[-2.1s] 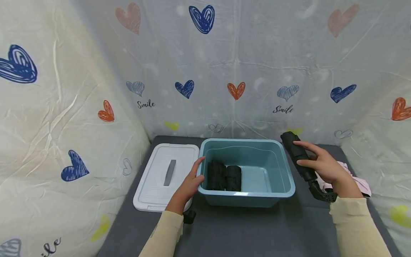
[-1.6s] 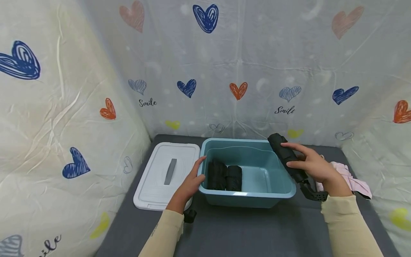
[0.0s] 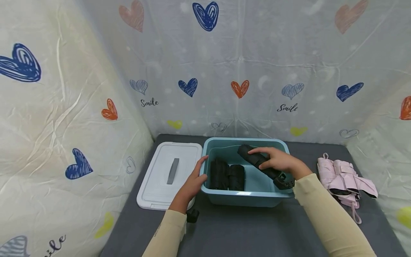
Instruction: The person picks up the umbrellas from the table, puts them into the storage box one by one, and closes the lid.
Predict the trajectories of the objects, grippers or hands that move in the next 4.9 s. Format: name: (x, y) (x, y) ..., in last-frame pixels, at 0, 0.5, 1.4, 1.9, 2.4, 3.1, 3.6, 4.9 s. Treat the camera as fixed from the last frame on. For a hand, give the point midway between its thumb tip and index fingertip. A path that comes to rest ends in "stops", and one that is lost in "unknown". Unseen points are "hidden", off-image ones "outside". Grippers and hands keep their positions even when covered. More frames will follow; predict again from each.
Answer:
black folded umbrella: (258, 161) (257, 162) (253, 167) (253, 169) (251, 177) stops
right hand: (241, 158) (239, 161) (236, 164) (235, 166) (235, 161) (244, 160) (254, 157) (295, 148)

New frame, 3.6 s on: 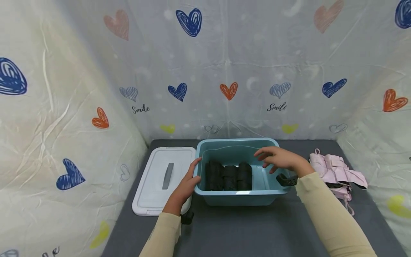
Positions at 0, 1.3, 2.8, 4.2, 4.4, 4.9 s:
pink umbrella with loose flap: (337, 171) (337, 171) (337, 171) (337, 175) (338, 173) (334, 160)
right hand: (246, 156) (285, 146) (314, 166) (324, 173) (325, 171) (320, 155)

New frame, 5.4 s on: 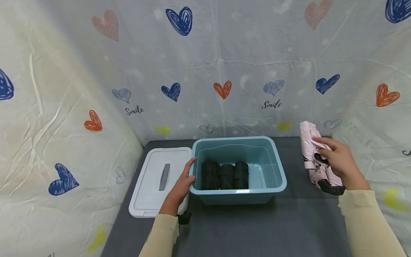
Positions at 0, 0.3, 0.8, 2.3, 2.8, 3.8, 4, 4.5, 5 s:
pink umbrella with loose flap: (312, 146) (302, 142) (285, 139) (245, 156) (247, 164) (256, 176) stops
right hand: (301, 143) (293, 140) (277, 138) (236, 152) (237, 159) (237, 156) (238, 156) (244, 154) (254, 147)

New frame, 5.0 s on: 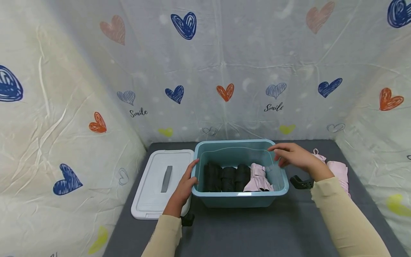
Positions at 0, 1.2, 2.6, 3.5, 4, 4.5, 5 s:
pink umbrella with loop: (319, 159) (319, 159) (319, 159) (319, 171) (317, 175) (306, 172) (293, 169)
right hand: (257, 150) (279, 151) (297, 162) (296, 168) (296, 170) (288, 165) (281, 160)

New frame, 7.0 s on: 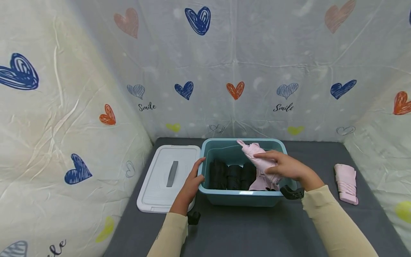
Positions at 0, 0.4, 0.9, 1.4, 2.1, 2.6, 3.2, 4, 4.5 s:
pink umbrella with loop: (262, 161) (253, 166) (245, 169) (241, 172) (237, 178) stops
right hand: (247, 162) (238, 166) (230, 168) (227, 160) (237, 156) (247, 156) (262, 154) (286, 154) (302, 160)

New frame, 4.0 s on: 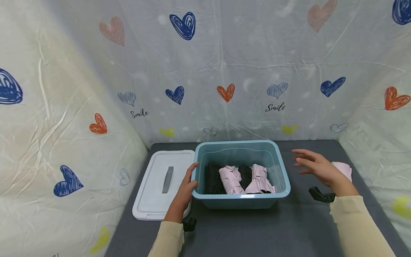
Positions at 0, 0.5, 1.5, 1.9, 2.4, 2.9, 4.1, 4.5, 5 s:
tightly rolled pink umbrella: (344, 173) (344, 173) (344, 173) (342, 177) (342, 178) (337, 182) (310, 166) (301, 160) (287, 156)
right hand: (279, 154) (296, 159) (316, 173) (315, 175) (318, 177) (318, 174) (295, 159) (288, 154) (277, 152)

